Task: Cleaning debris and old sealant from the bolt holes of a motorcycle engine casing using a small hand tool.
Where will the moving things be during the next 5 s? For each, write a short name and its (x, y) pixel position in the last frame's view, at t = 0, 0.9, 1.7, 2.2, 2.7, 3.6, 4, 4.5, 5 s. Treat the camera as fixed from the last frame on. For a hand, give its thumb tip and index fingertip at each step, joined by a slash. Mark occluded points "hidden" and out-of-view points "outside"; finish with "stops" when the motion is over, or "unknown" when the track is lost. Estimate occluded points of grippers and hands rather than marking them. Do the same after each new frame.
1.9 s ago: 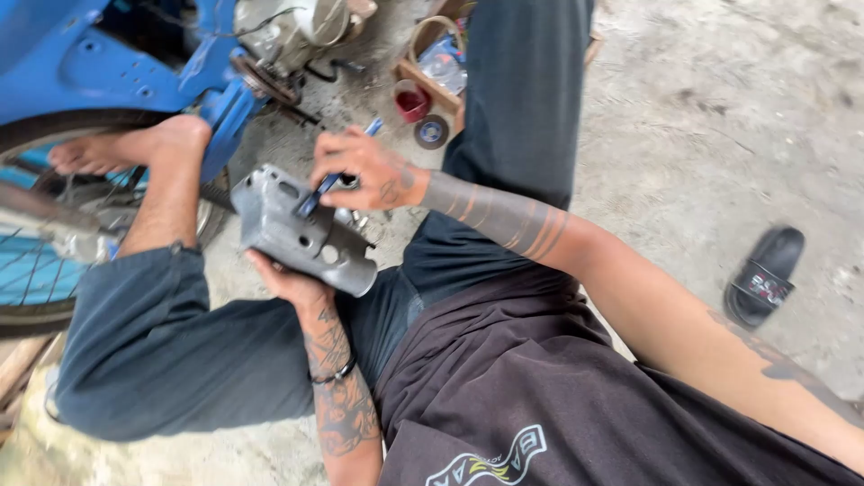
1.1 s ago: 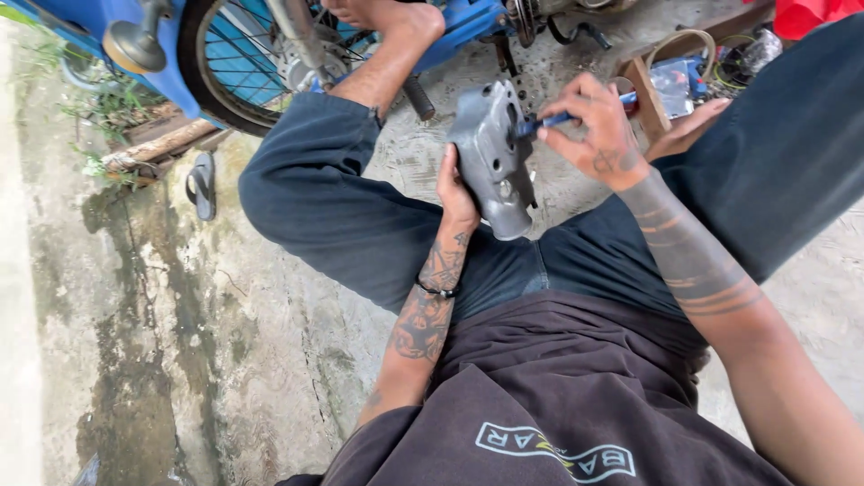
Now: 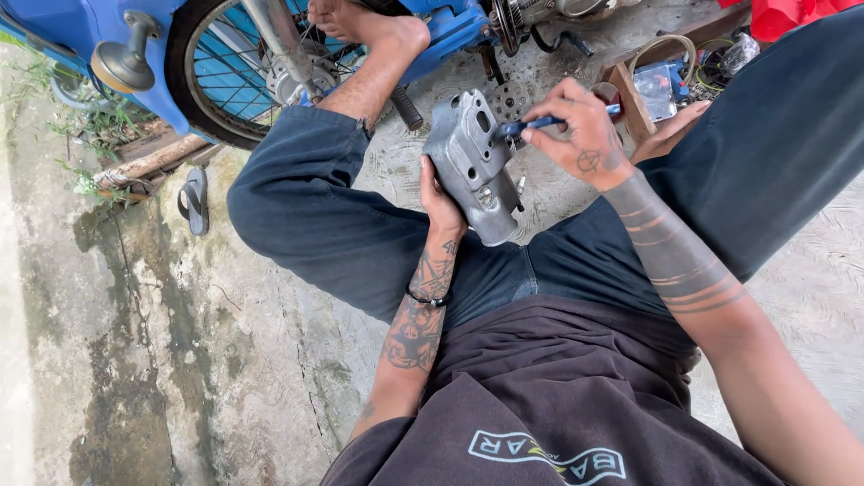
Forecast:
left hand: (423, 157)/(451, 135) (433, 140)/(474, 136) (441, 146)/(475, 142) (439, 146)/(474, 145) (440, 145)/(475, 146) (435, 140)/(467, 140) (406, 146)/(449, 141) stops

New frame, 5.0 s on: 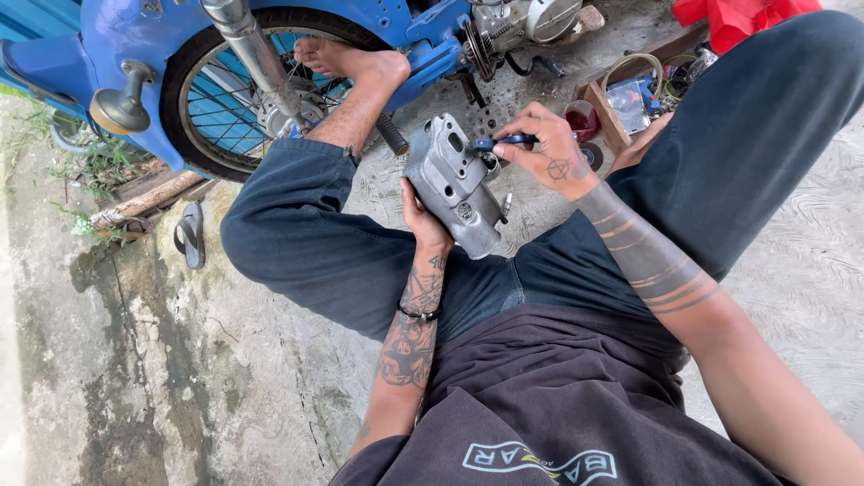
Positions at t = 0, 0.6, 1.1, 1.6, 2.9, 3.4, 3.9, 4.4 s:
silver metal engine casing: (452, 184) (455, 184) (459, 186) (459, 186) (463, 192) (469, 194) (469, 194) (462, 192)
small blue-handled brush: (516, 140) (516, 140) (505, 159) (520, 141) (510, 153) (525, 133) (520, 139) (513, 153)
left hand: (391, 168)/(435, 162) (393, 164)/(433, 163) (406, 167)/(440, 163) (413, 175)/(445, 154) (423, 179)/(455, 164) (429, 179)/(461, 165) (429, 178)/(462, 166) (422, 179)/(453, 165)
right hand: (494, 148)/(496, 135) (497, 150)/(497, 136) (485, 177)/(485, 161) (497, 154)/(500, 141) (490, 165)/(492, 154) (502, 139)/(507, 130) (495, 150)/(501, 139) (491, 168)/(492, 156)

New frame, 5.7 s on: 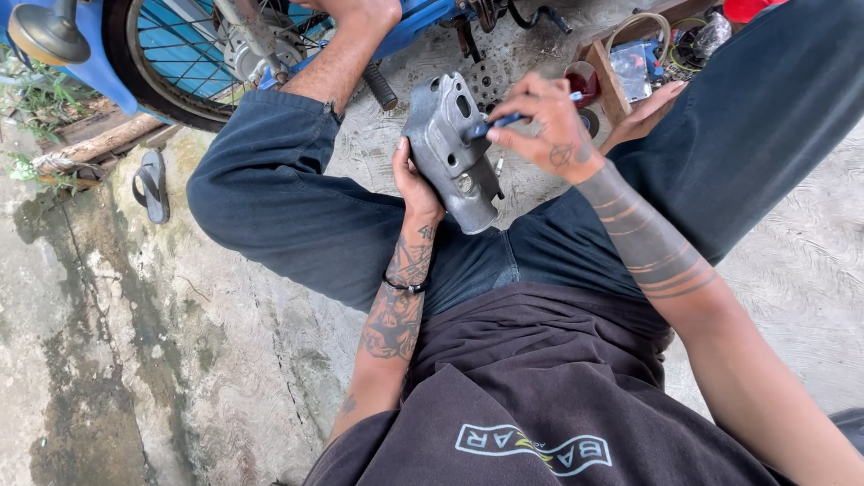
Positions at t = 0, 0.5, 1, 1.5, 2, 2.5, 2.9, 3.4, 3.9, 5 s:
small blue-handled brush: (512, 119) (522, 107) (513, 116) (524, 105) (517, 109) (520, 105) (508, 123) (524, 102) (528, 102) (519, 107)
left hand: (401, 140)/(431, 123) (410, 133)/(444, 116) (408, 136)/(446, 119) (409, 135)/(443, 114) (404, 134)/(445, 112) (408, 131)/(450, 114) (402, 114)/(447, 119) (408, 130)/(448, 114) (411, 132)/(444, 114) (391, 117)/(432, 124)
right hand: (490, 135)/(491, 119) (495, 121)/(501, 104) (488, 132)/(491, 117) (499, 114)/(502, 101) (495, 121)/(496, 109) (495, 118)/(499, 105) (487, 138)/(490, 121) (501, 112)/(506, 100) (501, 111)/(505, 100) (500, 118)/(503, 104)

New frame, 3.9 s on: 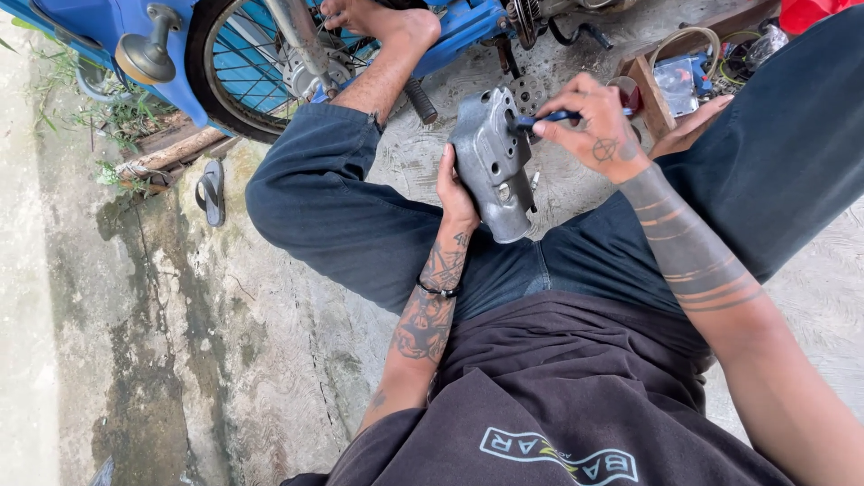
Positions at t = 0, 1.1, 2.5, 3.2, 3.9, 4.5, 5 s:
left hand: (448, 145)/(480, 130) (429, 132)/(468, 139) (437, 126)/(479, 128) (434, 126)/(474, 126) (434, 130)/(470, 135) (429, 128)/(471, 134) (422, 131)/(468, 134)

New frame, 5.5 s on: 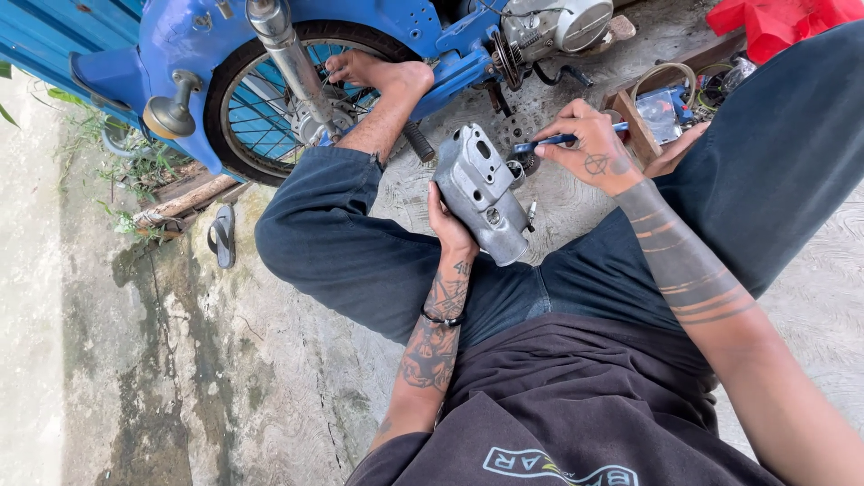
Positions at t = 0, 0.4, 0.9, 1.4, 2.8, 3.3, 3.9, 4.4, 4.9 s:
small blue-handled brush: (559, 139) (549, 156) (549, 154) (550, 150) (543, 153) (548, 151) (551, 150) (536, 164) (538, 161)
left hand: (421, 171)/(461, 171) (421, 171)/(459, 172) (424, 173)/(461, 169) (424, 176)/(455, 170) (428, 186)/(452, 164) stops
right hand: (537, 148)/(536, 137) (527, 167)/(525, 156) (527, 166)/(527, 151) (531, 164)/(530, 151) (523, 162)/(522, 154) (526, 162)/(526, 152) (526, 161)/(528, 150) (518, 175)/(514, 167) (521, 174)/(518, 164)

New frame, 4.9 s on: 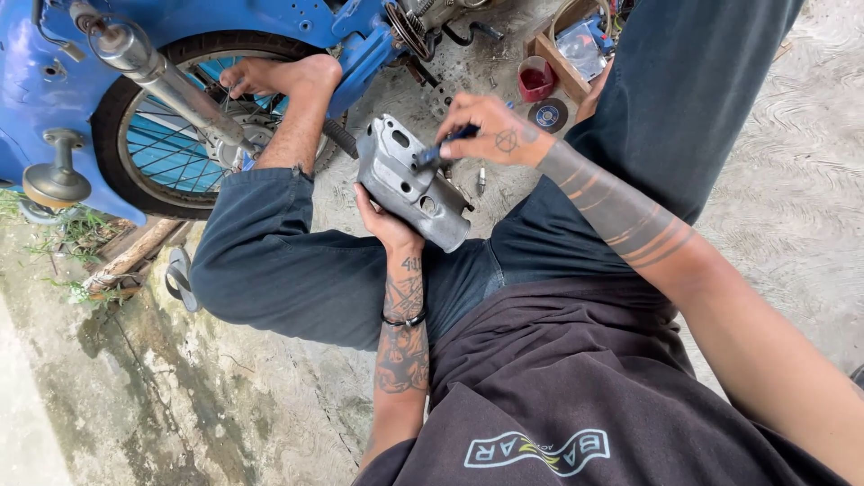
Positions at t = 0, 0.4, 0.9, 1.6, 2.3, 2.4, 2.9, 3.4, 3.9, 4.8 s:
silver metal engine casing: (410, 181) (412, 180) (413, 183) (408, 188) (413, 190) (414, 187) (417, 184) (430, 182) (416, 148) (416, 145)
small blue-handled brush: (458, 136) (455, 137) (457, 142) (449, 148) (451, 151) (454, 135) (454, 147) (471, 137) (462, 95) (450, 103)
left hand: (356, 186)/(377, 160) (358, 185)/(376, 161) (362, 184)/(387, 161) (360, 186)/(385, 160) (363, 186)/(389, 162) (363, 184)/(387, 163) (364, 180)/(396, 156) (373, 157)/(419, 150) (362, 139)/(394, 120) (364, 142)/(396, 118)
right hand: (443, 155)/(439, 144) (439, 154)/(442, 145) (440, 159)/(438, 145) (434, 163)/(433, 152) (434, 165)/(431, 154) (437, 145)/(440, 132) (438, 158)/(436, 146) (453, 147)/(455, 133) (452, 110)/(448, 99) (429, 119)/(435, 114)

